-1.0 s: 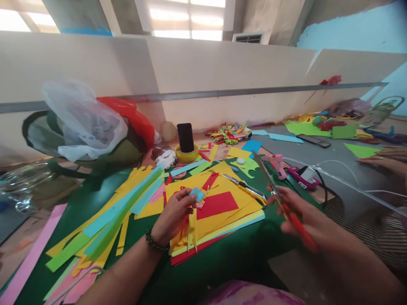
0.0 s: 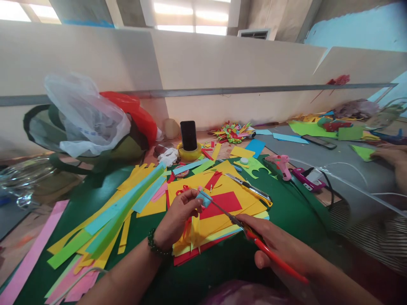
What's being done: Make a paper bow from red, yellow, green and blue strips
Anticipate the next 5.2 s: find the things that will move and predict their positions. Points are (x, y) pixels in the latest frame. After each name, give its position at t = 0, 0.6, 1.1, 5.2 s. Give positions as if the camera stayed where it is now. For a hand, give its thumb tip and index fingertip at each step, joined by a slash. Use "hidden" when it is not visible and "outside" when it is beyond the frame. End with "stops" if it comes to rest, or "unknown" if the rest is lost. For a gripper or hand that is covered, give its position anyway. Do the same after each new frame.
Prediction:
red and yellow handled scissors: (245, 228) (244, 228) (244, 228) (274, 198)
small light blue paper piece: (204, 198) (205, 199) (205, 200) (180, 231)
pink hot glue gun: (282, 164) (282, 164) (282, 164) (201, 197)
left hand: (206, 201)/(203, 201) (207, 200)/(202, 201) (208, 201)/(202, 201) (179, 237)/(189, 230)
right hand: (244, 267)/(228, 222) (241, 260)/(229, 227) (237, 259)/(231, 227) (202, 207)/(197, 207)

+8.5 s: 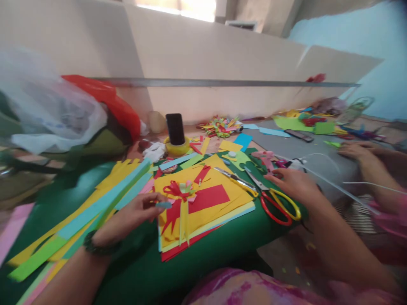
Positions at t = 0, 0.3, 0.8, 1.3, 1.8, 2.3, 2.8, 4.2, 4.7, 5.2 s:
small light blue paper piece: (164, 205) (160, 197) (168, 200) (174, 200) stops
left hand: (170, 208)/(167, 208) (166, 201)/(159, 202) (174, 205)/(169, 194) (168, 203)/(171, 204) (170, 202)/(171, 205) (169, 203)/(171, 206) (159, 200)/(166, 195) (161, 204)/(167, 202) (171, 211)/(178, 200) (169, 207)/(179, 197)
right hand: (265, 175)/(271, 179) (202, 195)/(202, 195) (174, 192)/(174, 189) (177, 194)/(176, 192) (183, 190)/(178, 194) (186, 197)/(177, 202) (185, 196)/(179, 201) (184, 197)/(177, 201) (192, 166)/(182, 168) (190, 179)/(183, 180)

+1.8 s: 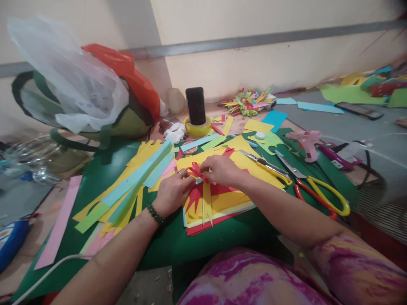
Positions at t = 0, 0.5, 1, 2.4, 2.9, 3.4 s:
left hand: (192, 182)/(193, 185) (191, 183)/(193, 185) (182, 179)/(188, 175) (184, 183)/(190, 181) (193, 190)/(200, 181) (191, 186)/(201, 178)
right hand: (205, 171)/(200, 175) (208, 178)/(199, 183) (207, 177)/(200, 181) (206, 178)/(198, 182) (217, 146)/(205, 148) (213, 160)/(206, 162)

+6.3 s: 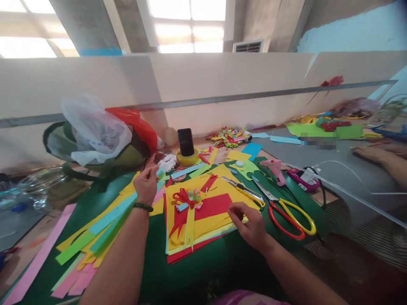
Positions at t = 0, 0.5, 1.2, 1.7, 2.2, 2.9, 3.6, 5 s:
short green paper strip: (200, 171) (200, 171) (200, 171) (200, 171) (200, 171) (181, 164) (199, 190) (215, 189)
left hand: (156, 166)/(159, 170) (155, 169)/(150, 172) (157, 167)/(155, 166) (148, 168)/(150, 164) (162, 170)/(163, 168) (184, 173)/(187, 176) (201, 188)/(199, 190) (211, 194)/(210, 200)
right hand: (231, 211)/(229, 214) (230, 208)/(231, 208) (229, 210)/(230, 211) (229, 219)/(227, 219) (203, 164)/(209, 166) (194, 165)/(202, 164) (219, 196)/(209, 194) (219, 187)/(224, 188)

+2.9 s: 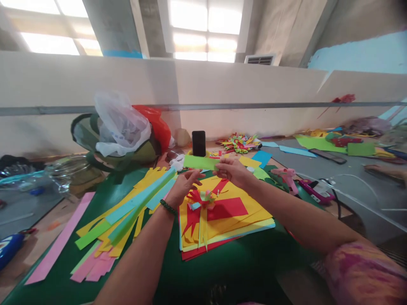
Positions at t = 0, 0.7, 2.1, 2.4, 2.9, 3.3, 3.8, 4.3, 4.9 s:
short green paper strip: (201, 163) (219, 189) (233, 190) (232, 191) (234, 190) (235, 191) (232, 196) (231, 197) (229, 199)
left hand: (203, 171)/(203, 175) (221, 186)/(216, 189) (229, 194)/(226, 201) (230, 199)/(226, 205) (232, 195)/(227, 206) (231, 196)/(226, 207) (230, 201)/(227, 212) (231, 203)/(226, 211) (234, 203)/(228, 211)
right hand: (212, 164)/(219, 165) (236, 197)/(227, 194) (237, 188)/(240, 190) (236, 188)/(242, 185) (239, 185)/(243, 182) (240, 186)/(244, 182) (231, 195)/(235, 190) (233, 193)/(239, 188) (232, 197)/(236, 190)

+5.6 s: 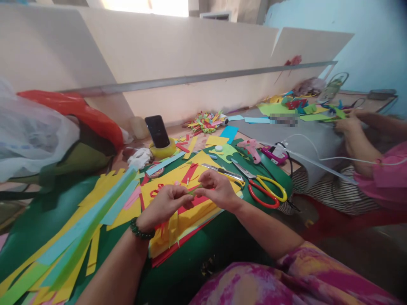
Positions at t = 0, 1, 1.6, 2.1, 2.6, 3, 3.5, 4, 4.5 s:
short green paper strip: (193, 192) (208, 202) (209, 198) (213, 202) (212, 205) stops
yellow and black utility knife: (228, 174) (225, 172) (247, 189) (252, 207) (249, 211) (251, 213) (252, 213) (249, 216) (249, 215)
left hand: (195, 196)/(191, 207) (200, 208)/(193, 212) (199, 204)/(204, 200) (193, 205)/(208, 199) (200, 206)/(207, 195) (213, 210)/(214, 194) (215, 212)/(213, 193) (221, 224)/(214, 193) (222, 228)/(214, 192)
right hand: (192, 192)/(201, 183) (230, 180)/(234, 177) (263, 200)/(258, 191) (265, 219)/(258, 211) (264, 222)/(257, 214) (266, 224)/(257, 216) (270, 224)/(261, 216) (262, 226)/(252, 216) (264, 225)/(251, 215)

